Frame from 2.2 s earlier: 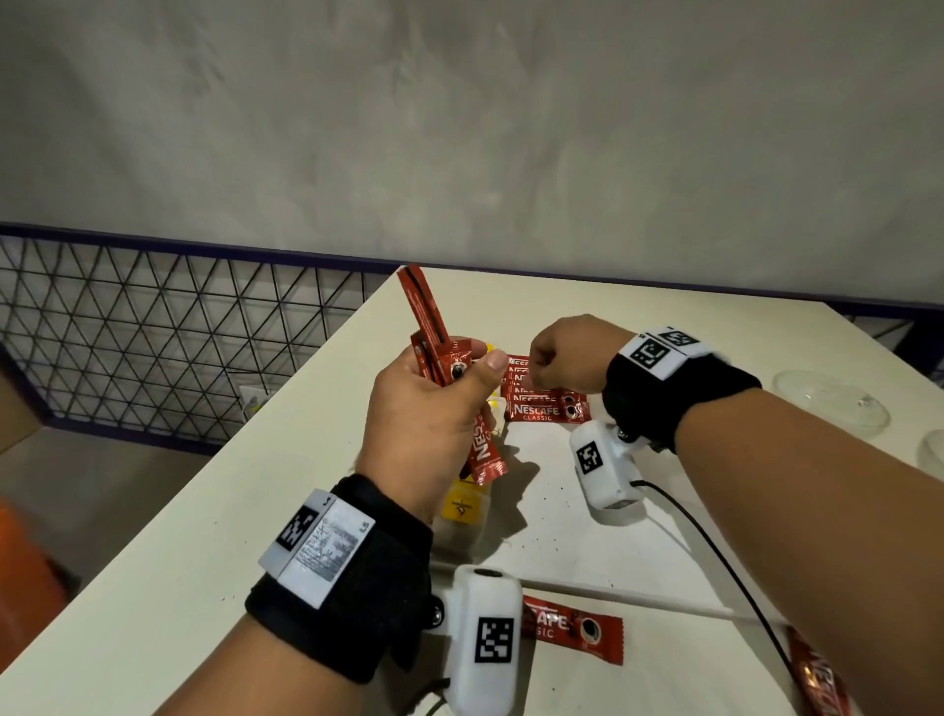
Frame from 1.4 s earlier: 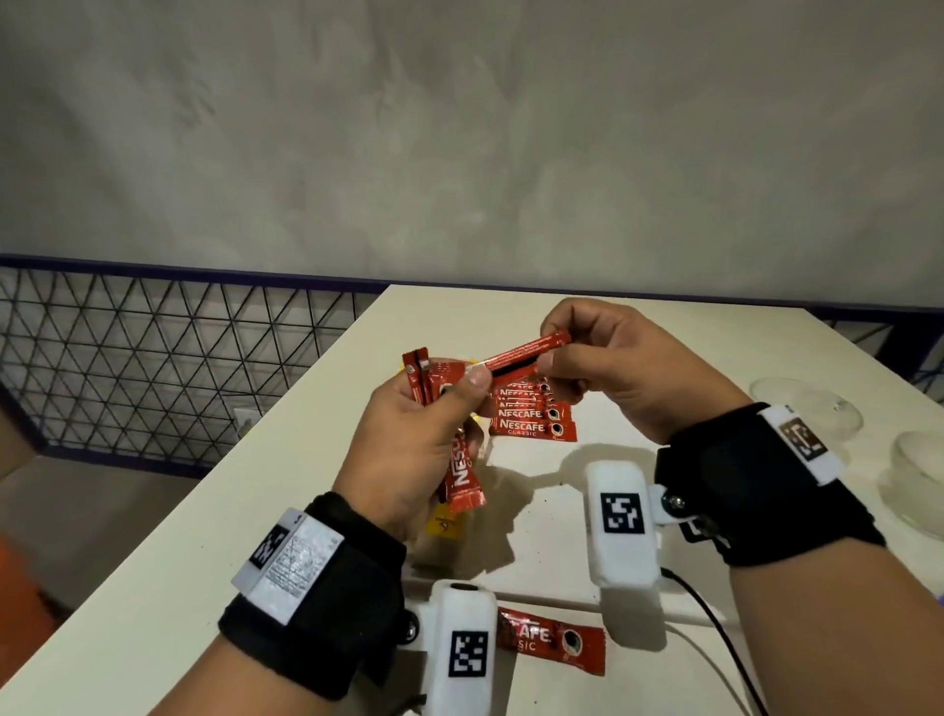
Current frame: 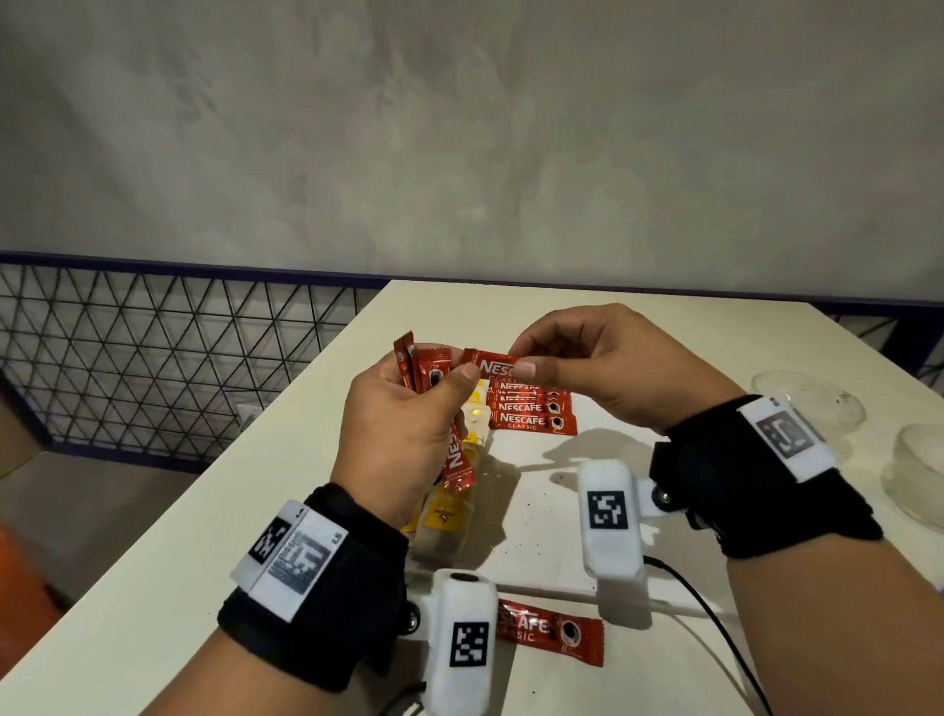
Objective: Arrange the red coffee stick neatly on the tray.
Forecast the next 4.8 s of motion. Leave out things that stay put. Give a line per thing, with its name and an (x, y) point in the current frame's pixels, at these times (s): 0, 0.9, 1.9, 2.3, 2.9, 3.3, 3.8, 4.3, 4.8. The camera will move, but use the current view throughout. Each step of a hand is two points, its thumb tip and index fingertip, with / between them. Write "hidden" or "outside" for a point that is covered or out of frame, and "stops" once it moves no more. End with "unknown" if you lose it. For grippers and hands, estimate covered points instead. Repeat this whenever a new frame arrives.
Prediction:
red coffee stick: (512, 368) (534, 424) stops
red coffee stick: (454, 450) (450, 443) (453, 416) (452, 417) (515, 335) (505, 412) (517, 426) (504, 414) (497, 380)
bunch of red coffee sticks: (422, 372) (410, 367) (407, 370) (397, 366) (437, 377) (427, 374) (431, 372) (421, 369) (400, 364)
left hand: (469, 361)/(466, 363) (454, 350)/(449, 348) (434, 329)/(466, 372) (418, 320)/(451, 381) (487, 380)/(484, 382) (462, 371)/(477, 361) (482, 370)/(484, 378) (473, 363)/(476, 372) (436, 346)/(447, 366)
right hand: (514, 364)/(513, 361) (521, 424)/(518, 411) (483, 351)/(500, 362) (443, 432)/(456, 409) (489, 345)/(497, 346) (489, 402)/(486, 385) (477, 407)/(486, 410) (481, 386)/(473, 394) (499, 397)/(496, 401)

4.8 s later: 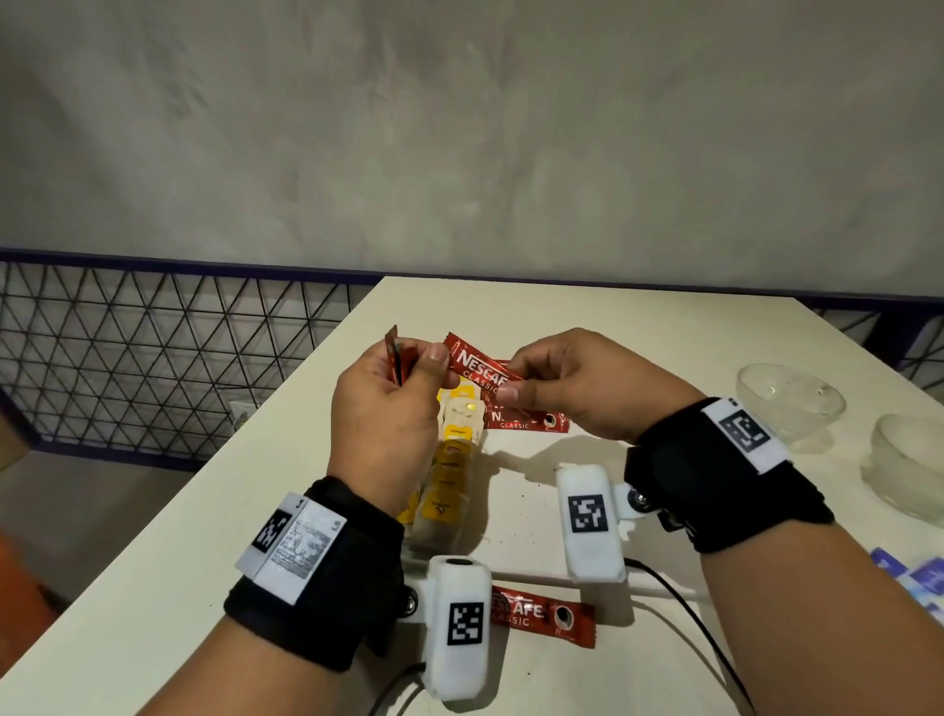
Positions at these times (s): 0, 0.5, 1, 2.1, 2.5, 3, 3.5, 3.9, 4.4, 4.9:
red coffee stick: (491, 375) (542, 414) (525, 427) (520, 428) (520, 428) hidden hidden hidden hidden hidden
red coffee stick: hidden hidden hidden (489, 374) (510, 373) (524, 440) (517, 434) (528, 440) stops
bunch of red coffee sticks: (397, 360) (400, 363) (402, 364) (417, 362) (403, 361) (400, 362) (405, 361) (465, 379) (506, 350) (542, 364)
left hand: (432, 342)/(443, 362) (438, 343)/(446, 360) (442, 345)/(445, 359) (459, 357)/(462, 375) (444, 338)/(452, 366) (441, 336)/(447, 365) (447, 340)/(450, 366) (477, 367)/(491, 365) (497, 367)/(498, 367) (504, 378)/(506, 344)
right hand: (494, 392)/(490, 396) (538, 415)/(536, 407) (514, 429)/(517, 416) (529, 376)/(533, 384) (499, 373)/(499, 369) (515, 441)/(518, 432) (508, 434)/(517, 420) (494, 346)/(503, 361) (527, 320)/(536, 361) (547, 349)/(533, 317)

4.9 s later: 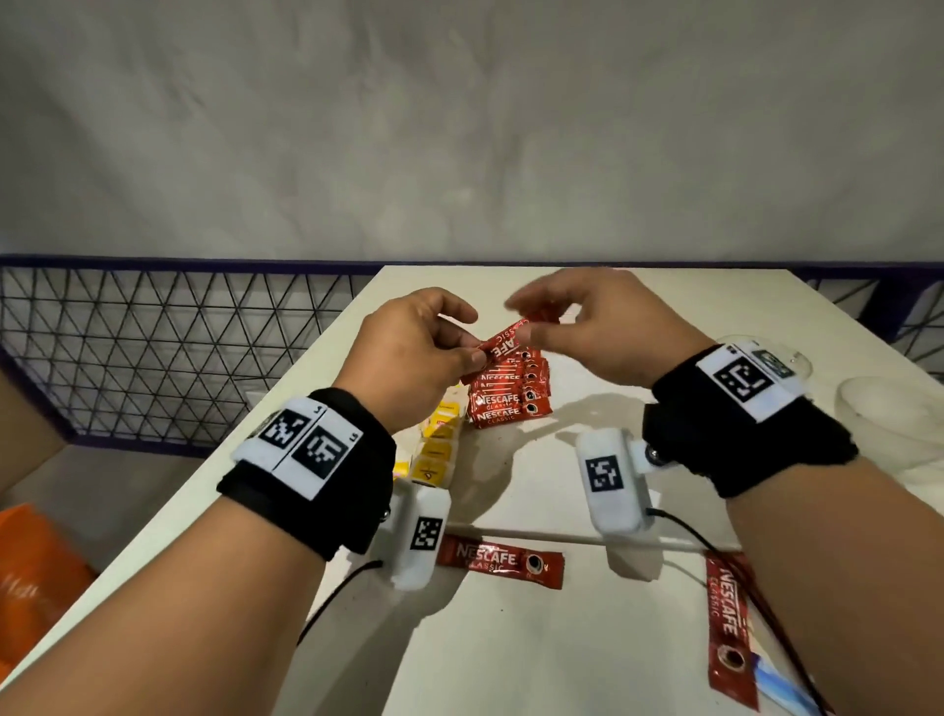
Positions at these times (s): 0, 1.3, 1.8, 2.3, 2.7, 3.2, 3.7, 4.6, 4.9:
bunch of red coffee sticks: (509, 341) (514, 420) stops
red coffee stick: (501, 559) (520, 567) (521, 565) (549, 581) (732, 649) (703, 638) (692, 619) (723, 511) (773, 575)
red coffee stick: (730, 627) (730, 627) (730, 627) (730, 627) (730, 627) (740, 599) (735, 587) hidden hidden
red coffee stick: hidden (800, 639) (800, 639) (800, 639) (800, 639) (816, 636) (849, 612) (744, 458) (760, 449)
blue sugar packet: (789, 694) (789, 694) (789, 694) (789, 694) (789, 694) outside outside stops
left hand: (479, 356)/(477, 325) (500, 558)/(505, 559) (502, 550)/(516, 532) (545, 569)/(553, 565) (750, 576)/(678, 564) (723, 580)/(704, 592) (697, 560)/(697, 584) (727, 529)/(702, 522) unknown
right hand: (515, 328)/(503, 299) (519, 408)/(512, 404) (508, 393)/(518, 389) (621, 410)/(643, 410) (795, 555)/(844, 573) (762, 618)/(822, 615) (791, 575)/(870, 603) (723, 429)/(732, 445) (723, 421)/(743, 440)

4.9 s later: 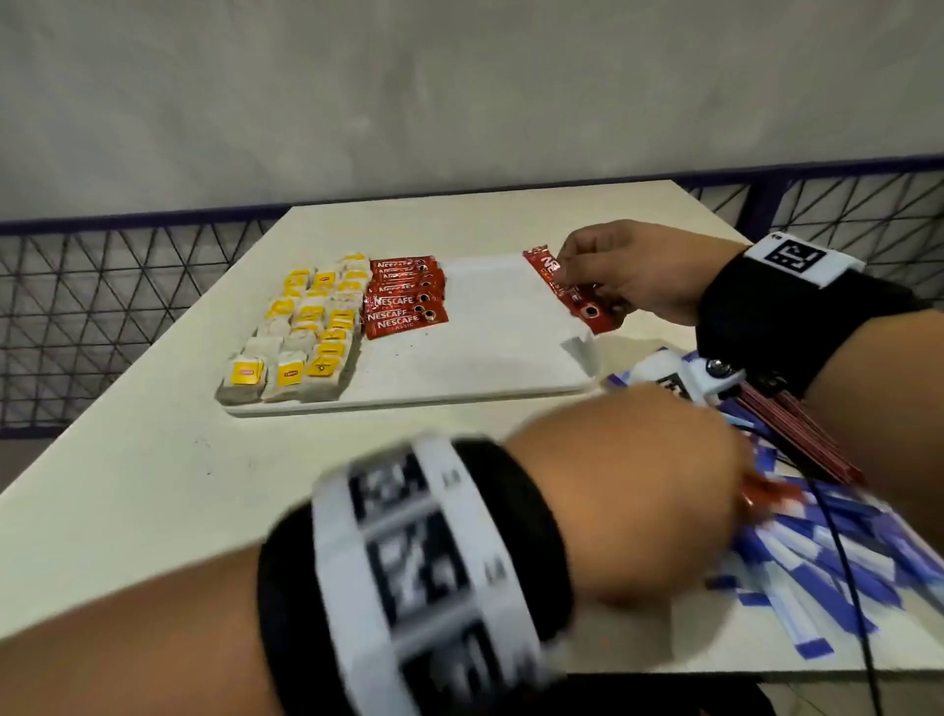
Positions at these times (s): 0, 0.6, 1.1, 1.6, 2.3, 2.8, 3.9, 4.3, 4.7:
red coffee stick: (570, 376) (640, 473) (755, 632) (405, 170) (393, 218) (331, 223) (278, 220) (292, 249) (313, 240)
red coffee stick: (571, 289) (637, 329) (629, 304) (469, 293) (426, 188) (423, 257) (394, 320) (386, 323) (386, 323)
red coffee stick: hidden hidden hidden hidden hidden (319, 231) (260, 211) (283, 237) (323, 228)
right hand: (551, 277)/(563, 287) (609, 302)/(612, 318) (616, 271)/(616, 282) (445, 212)/(445, 260) (423, 177)/(430, 207) (423, 245)/(430, 254) (395, 313)/(400, 306) (346, 247)/(378, 268) (354, 227)/(354, 237)

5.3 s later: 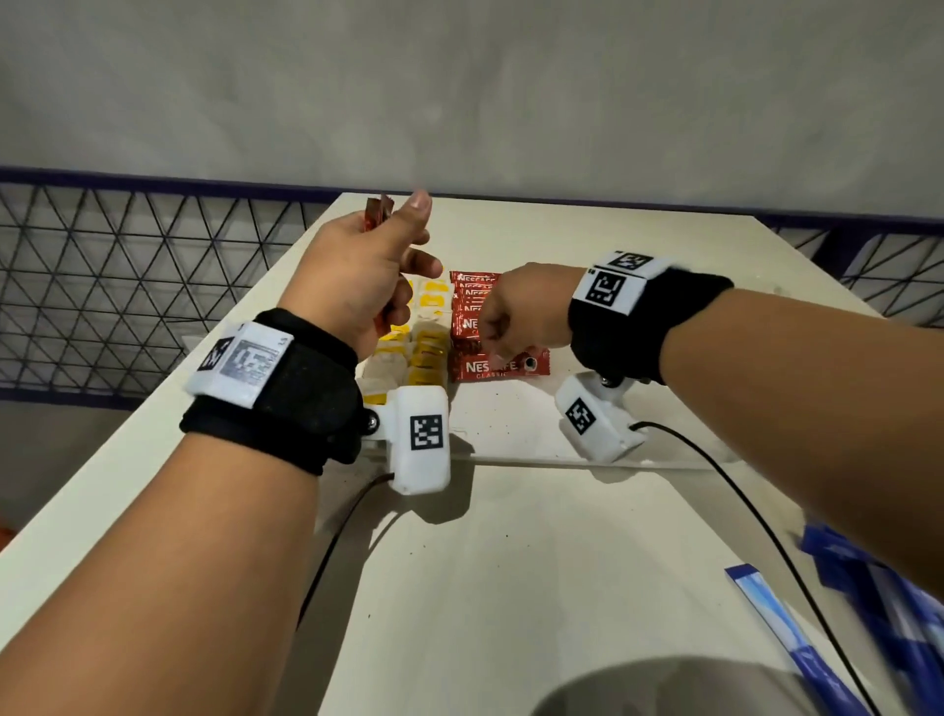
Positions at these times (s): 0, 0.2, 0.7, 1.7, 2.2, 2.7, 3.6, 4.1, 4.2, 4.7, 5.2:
red coffee stick: (378, 229) (384, 229) (418, 289) (397, 235) (419, 218) (454, 292) (404, 291) (490, 340) (505, 349) (514, 347) (505, 403)
red coffee stick: hidden hidden (452, 276) (488, 284) (502, 268) (492, 317) (500, 385) (501, 393) (501, 393) (501, 393) hidden
left hand: (423, 189)/(425, 236) (426, 201)/(430, 243) (454, 265)/(463, 264) (428, 269)/(437, 269) (475, 231)/(452, 230) (486, 318)/(474, 318) (451, 294)/(427, 313) (476, 352)/(489, 333) (474, 360)/(484, 342) (463, 334)/(458, 338) (466, 342)/(465, 340)
right hand: (486, 366)/(497, 357) (483, 362)/(494, 353) (457, 257)/(461, 276) (502, 271)/(498, 271) (497, 259)/(484, 245) (498, 315)/(493, 308) (498, 384)/(498, 369) (500, 339)/(498, 337) (514, 340)/(512, 338) (491, 318)/(508, 341) (498, 398)/(513, 388)

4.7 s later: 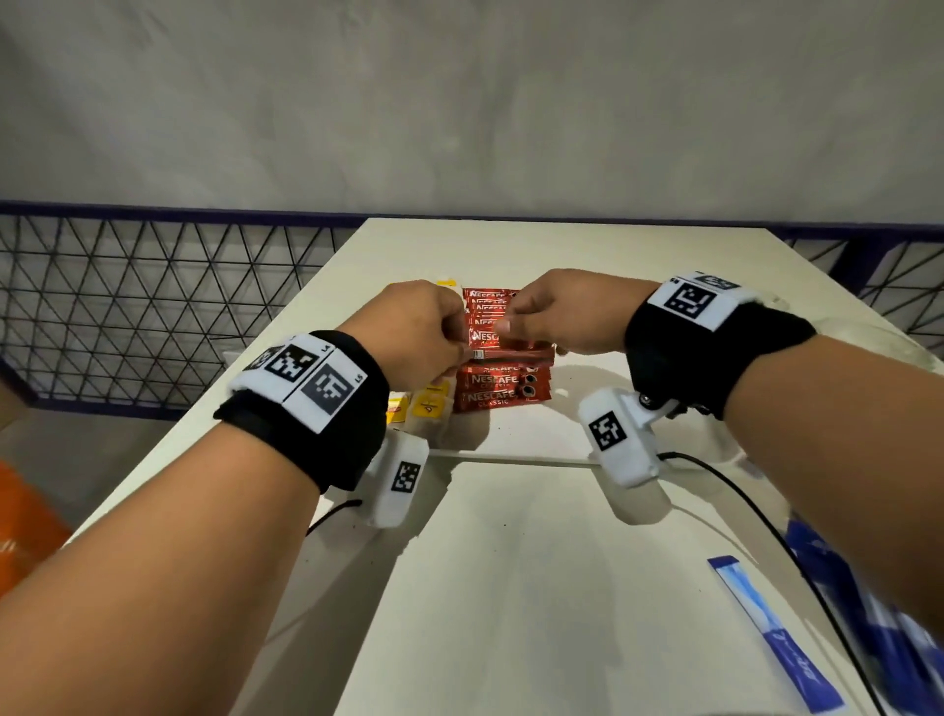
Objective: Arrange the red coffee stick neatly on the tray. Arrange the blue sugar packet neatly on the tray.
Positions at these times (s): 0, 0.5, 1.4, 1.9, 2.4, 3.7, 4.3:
red coffee stick: (509, 354) (505, 406) (504, 428) (504, 428) (504, 428) (504, 428) hidden
left hand: (467, 344)/(462, 348) (469, 351)/(469, 349) (509, 360)/(514, 334) (498, 371)/(500, 357) (497, 378)/(509, 353) (508, 396)/(521, 373) (770, 501)/(769, 467)
right hand: (491, 329)/(507, 350) (500, 403)/(515, 393) (523, 330)/(507, 308) (503, 317)/(501, 301) (500, 332)/(491, 311) (515, 338)/(496, 313) (787, 382)/(791, 384)

